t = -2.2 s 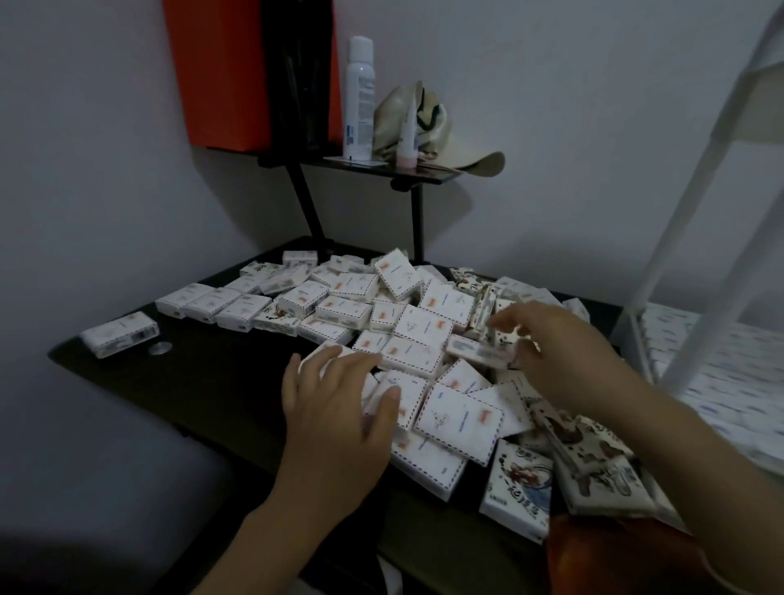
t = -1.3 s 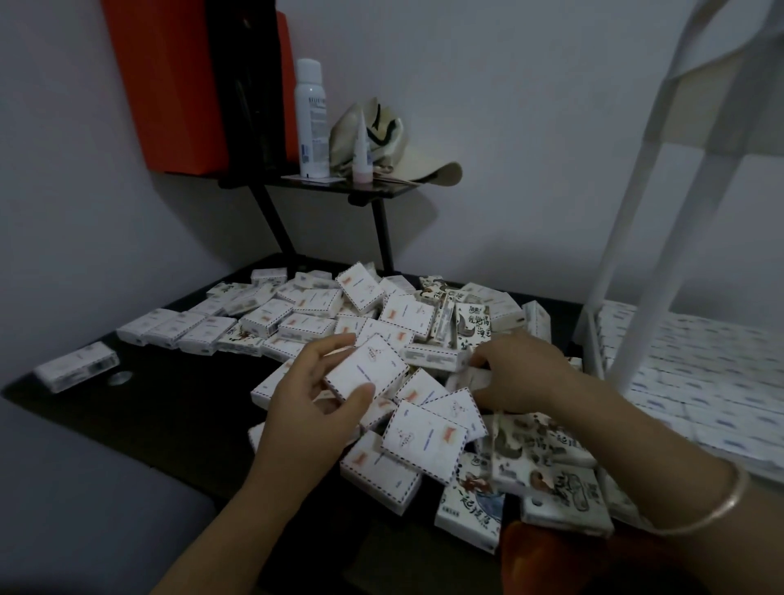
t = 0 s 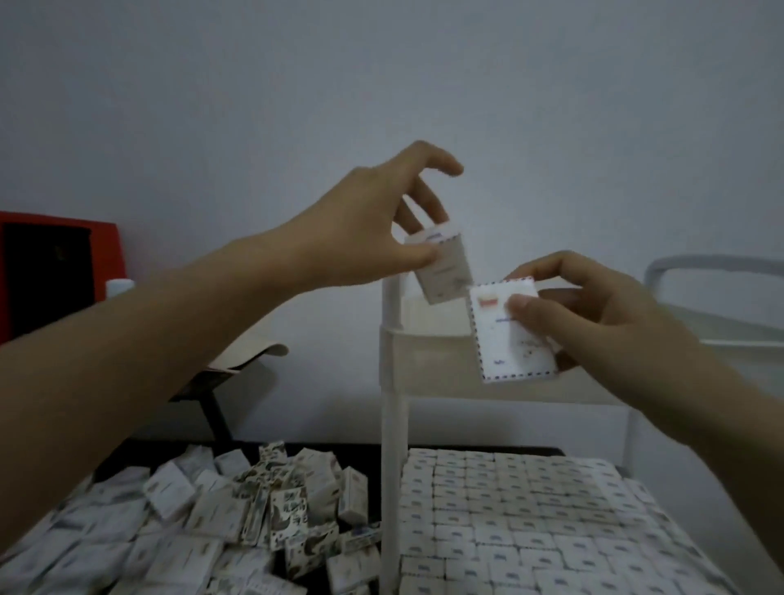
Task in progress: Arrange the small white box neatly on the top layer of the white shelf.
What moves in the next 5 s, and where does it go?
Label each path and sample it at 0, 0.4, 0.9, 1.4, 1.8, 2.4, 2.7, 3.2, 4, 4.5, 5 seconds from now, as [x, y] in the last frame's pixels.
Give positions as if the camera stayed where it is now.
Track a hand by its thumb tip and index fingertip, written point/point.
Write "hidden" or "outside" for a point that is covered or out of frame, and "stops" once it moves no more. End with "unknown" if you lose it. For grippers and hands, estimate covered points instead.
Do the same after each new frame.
small white box with striped border: [441, 263] [427, 317] [433, 325] stops
small white box with striped border: [511, 330] [498, 249] [425, 309] hidden hidden hidden hidden hidden hidden [430, 318] [430, 318]
small white box with striped border: outside outside outside outside outside outside outside [349, 350] [426, 222] [433, 280] [423, 313]
small white box with striped border: outside outside outside outside outside outside outside [446, 349] [467, 293] [491, 278] [494, 257]
left hand: [447, 246]/[463, 175] [438, 309]/[443, 306] [401, 267]/[420, 270] [262, 435]/[286, 434] outside outside outside [357, 357]/[345, 326] [438, 208]/[434, 191] [450, 277]/[452, 262] [432, 313]/[437, 311]
right hand: [510, 289]/[502, 285] [506, 223]/[525, 212] [434, 309]/[425, 302] [445, 267]/[435, 257] outside/[242, 584] outside outside/[264, 555] [394, 398]/[398, 300] [459, 271]/[445, 311] [446, 262]/[451, 264] [475, 237]/[467, 274]

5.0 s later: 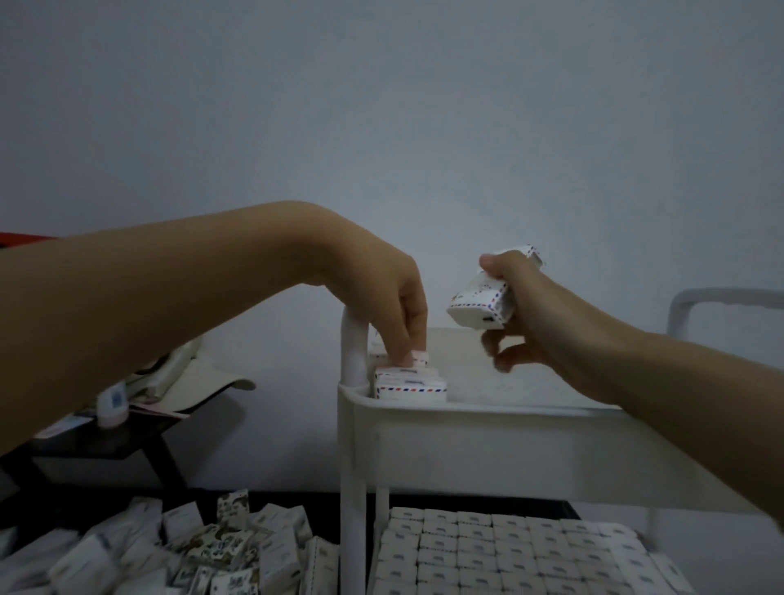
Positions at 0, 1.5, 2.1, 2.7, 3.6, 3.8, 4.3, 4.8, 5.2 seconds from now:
small white box with striped border: [492, 292] hidden hidden hidden [401, 355] stops
small white box with striped border: outside outside outside outside [383, 202] [428, 248] [408, 333] [410, 352] hidden
small white box with striped border: outside outside outside outside [493, 257] [498, 276] [494, 331] [473, 306] [419, 341]
left hand: [412, 363]/[419, 359] outside outside outside [383, 192]/[421, 130] [432, 239]/[455, 191] [405, 332]/[429, 315] [416, 337]/[432, 342] [421, 293]/[419, 299]
right hand: [468, 265]/[458, 311] outside outside outside [498, 271]/[486, 249] [503, 272]/[504, 270] [512, 322]/[493, 320] [475, 301]/[474, 251] [431, 340]/[418, 329]

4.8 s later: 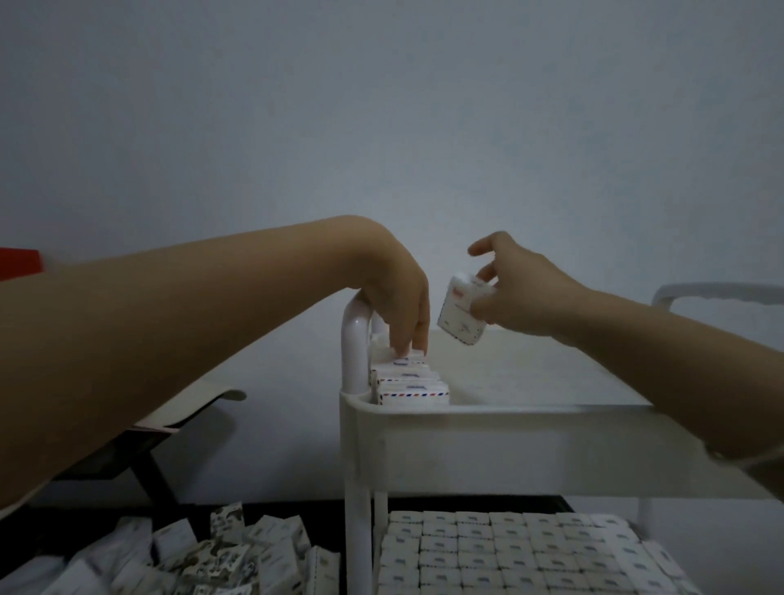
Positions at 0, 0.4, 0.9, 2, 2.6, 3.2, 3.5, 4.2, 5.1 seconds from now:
small white box with striped border: [466, 308] [414, 344] [405, 346] hidden hidden hidden hidden hidden [397, 345]
small white box with striped border: outside outside outside outside outside outside [195, 516] [435, 278] [398, 339]
small white box with striped border: outside outside outside outside outside outside [307, 567] [488, 327] [426, 341]
left hand: [412, 341]/[428, 345] [416, 297]/[414, 303] [316, 286]/[328, 274] outside outside outside [204, 510]/[228, 412] [439, 267]/[442, 240] [409, 311]/[410, 314]
right hand: [468, 303]/[465, 254] [426, 343]/[413, 333] [426, 328]/[391, 340] outside outside outside [272, 547]/[293, 493] [466, 297]/[491, 285] [415, 328]/[420, 317]

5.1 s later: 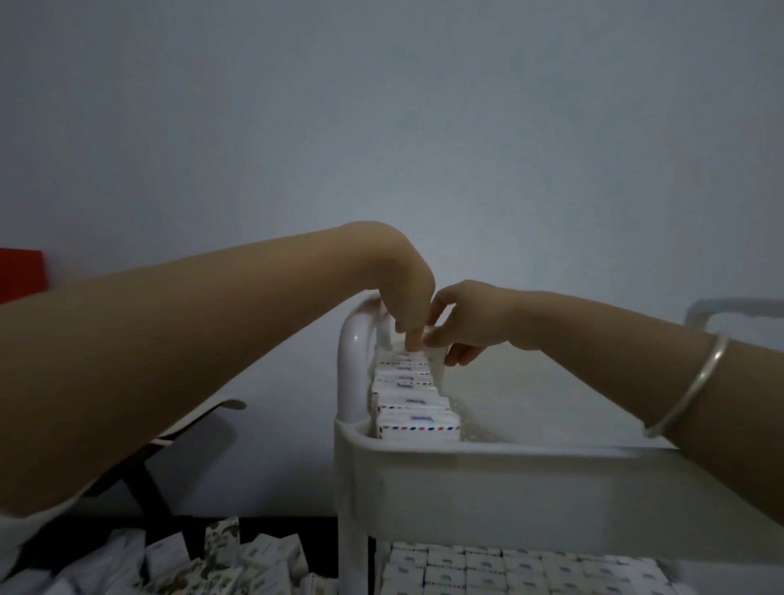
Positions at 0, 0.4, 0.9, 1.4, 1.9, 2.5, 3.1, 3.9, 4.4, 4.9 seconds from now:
small white box with striped border: [435, 356] [406, 348] hidden hidden hidden hidden hidden hidden [407, 351] [407, 351]
small white box with striped border: outside outside outside outside outside outside outside [376, 228] [421, 242] [422, 311]
small white box with striped border: outside outside outside outside outside outside outside [464, 303] [415, 335] [407, 345]
left hand: [416, 323]/[418, 326] [363, 270]/[397, 269] [254, 399]/[298, 388] outside outside outside outside [378, 206]/[384, 201] [420, 225]/[410, 216] [417, 297]/[428, 281]
right hand: [423, 342]/[428, 330] [415, 347]/[400, 354] [395, 292]/[395, 307] outside outside outside outside [446, 283]/[456, 274] [404, 339]/[414, 324] [438, 344]/[430, 349]

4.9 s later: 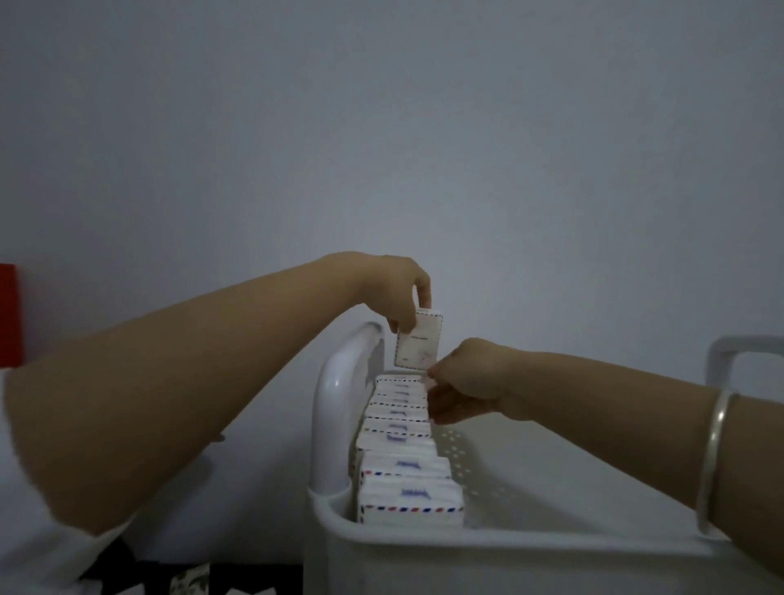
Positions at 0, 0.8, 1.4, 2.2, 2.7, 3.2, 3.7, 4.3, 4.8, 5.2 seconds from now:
small white box with striped border: [419, 340] [406, 373] [406, 373] [406, 373] [406, 373] [406, 373] [406, 373] [406, 373] [406, 373] hidden
small white box with striped border: hidden hidden hidden outside outside outside [209, 579] [477, 237] [454, 378] [449, 395]
small white box with striped border: outside outside outside outside outside outside outside [549, 302] [509, 373] [503, 402]
left hand: [413, 325]/[426, 307] [375, 280]/[393, 275] outside outside outside outside outside/[241, 535] [457, 236]/[464, 218] [406, 345]/[411, 352] [407, 353]/[424, 367]
right hand: [435, 377]/[426, 382] [462, 382]/[431, 357] outside outside outside outside outside [493, 230]/[493, 256] [448, 362]/[462, 337] [439, 381]/[445, 357]

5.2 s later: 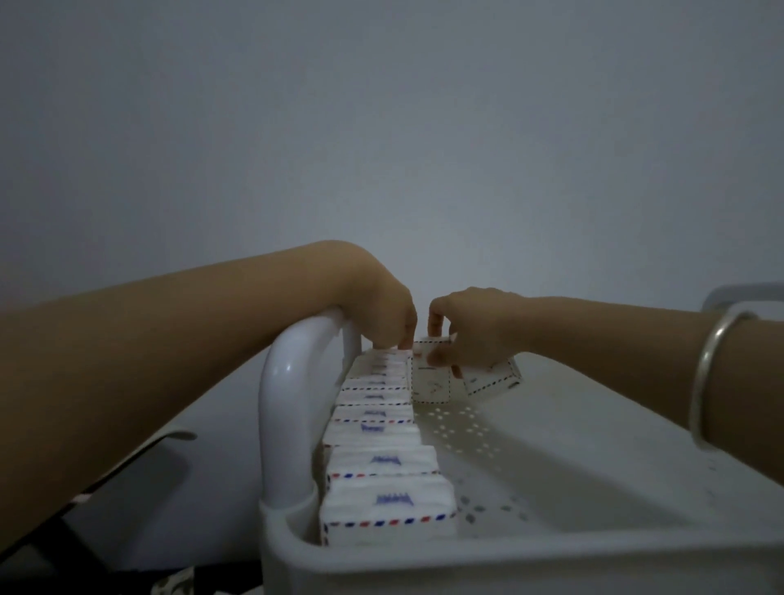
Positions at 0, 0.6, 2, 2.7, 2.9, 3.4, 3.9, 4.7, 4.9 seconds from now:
small white box with striped border: [435, 371] [419, 375] hidden hidden hidden hidden hidden hidden hidden
small white box with striped border: [492, 374] [485, 407] hidden hidden hidden hidden hidden outside outside
small white box with striped border: outside outside outside outside outside outside outside hidden [320, 238]
small white box with striped border: outside outside outside outside outside outside outside [554, 339] [576, 277]
left hand: [386, 329]/[406, 343] [376, 306]/[366, 325] [412, 348]/[444, 289] outside outside outside outside unknown
right hand: [423, 357]/[428, 331] [441, 389]/[443, 382] [452, 426]/[431, 364] outside outside outside outside unknown

